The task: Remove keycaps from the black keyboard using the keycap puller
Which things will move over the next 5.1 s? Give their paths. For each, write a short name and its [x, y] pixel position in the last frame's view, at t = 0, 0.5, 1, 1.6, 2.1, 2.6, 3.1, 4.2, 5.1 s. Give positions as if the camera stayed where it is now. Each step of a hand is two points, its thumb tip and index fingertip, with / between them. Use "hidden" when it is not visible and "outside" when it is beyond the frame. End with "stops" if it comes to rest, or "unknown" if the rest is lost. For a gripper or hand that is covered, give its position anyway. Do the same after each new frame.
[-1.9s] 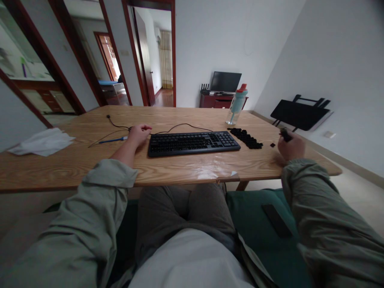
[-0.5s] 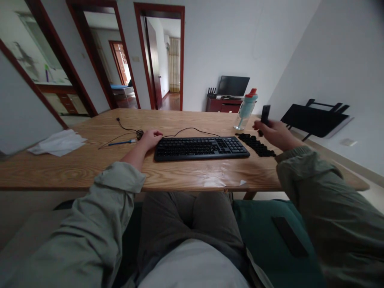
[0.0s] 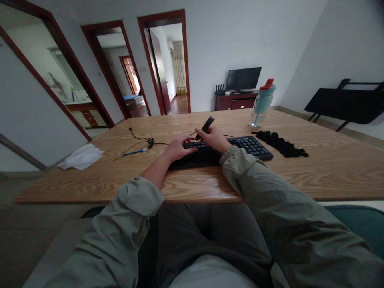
black keycap puller: [205, 127] [211, 130] [208, 134] [207, 134] [207, 134] [205, 135] [204, 139] [197, 147] [198, 134]
left hand: [197, 150]/[195, 140] [195, 144]/[197, 141] [191, 148]/[192, 144] [189, 151]/[192, 150] [189, 151]/[192, 151] [190, 151]/[192, 151] [190, 152]/[193, 152] [191, 151]/[195, 149] [189, 149]/[194, 148]
right hand: [194, 131]/[198, 140] [202, 129]/[205, 140] [200, 138]/[203, 143] [200, 139]/[202, 144] [199, 138]/[202, 143] [198, 141]/[198, 143] [197, 146]/[198, 147] [196, 153]/[197, 148] [191, 143]/[196, 147]

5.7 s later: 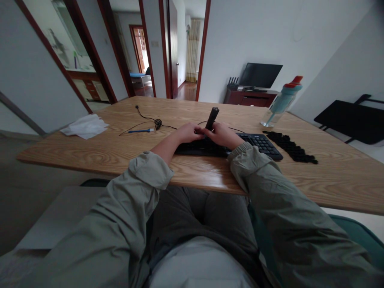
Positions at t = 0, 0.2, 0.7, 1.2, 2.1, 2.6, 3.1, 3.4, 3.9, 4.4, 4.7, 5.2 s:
black keycap puller: [211, 121] [212, 122] [209, 121] [208, 120] [209, 116] [208, 117] [228, 122] [258, 124] outside [377, 147] [378, 146] [356, 150]
black keycap: hidden hidden hidden hidden hidden hidden hidden hidden hidden [323, 160] [316, 160] [307, 163]
right hand: [202, 131]/[202, 133] [203, 132]/[201, 133] [204, 136]/[201, 135] [203, 134]/[204, 138] [200, 116]/[200, 122] [202, 117]/[198, 124] [219, 114]/[214, 120] [245, 117]/[246, 123] [349, 135]/[354, 142] [344, 143]/[344, 146] [345, 142]/[334, 144] [325, 148]/[316, 150]

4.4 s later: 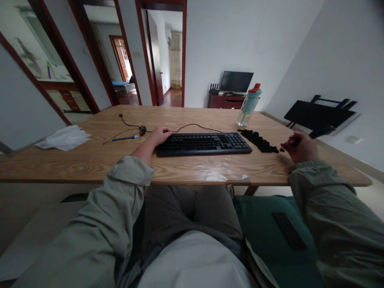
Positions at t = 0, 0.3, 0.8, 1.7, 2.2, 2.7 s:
black keycap puller: [313, 135] [313, 134] [299, 139] [302, 142] [304, 145] hidden
black keycap: [282, 150] [277, 150] [271, 154] [273, 154] [277, 162] [277, 162]
right hand: [294, 134]/[294, 137] [294, 134]/[286, 136] [281, 139]/[274, 142] [290, 135]/[275, 144] [288, 139]/[280, 145] unknown

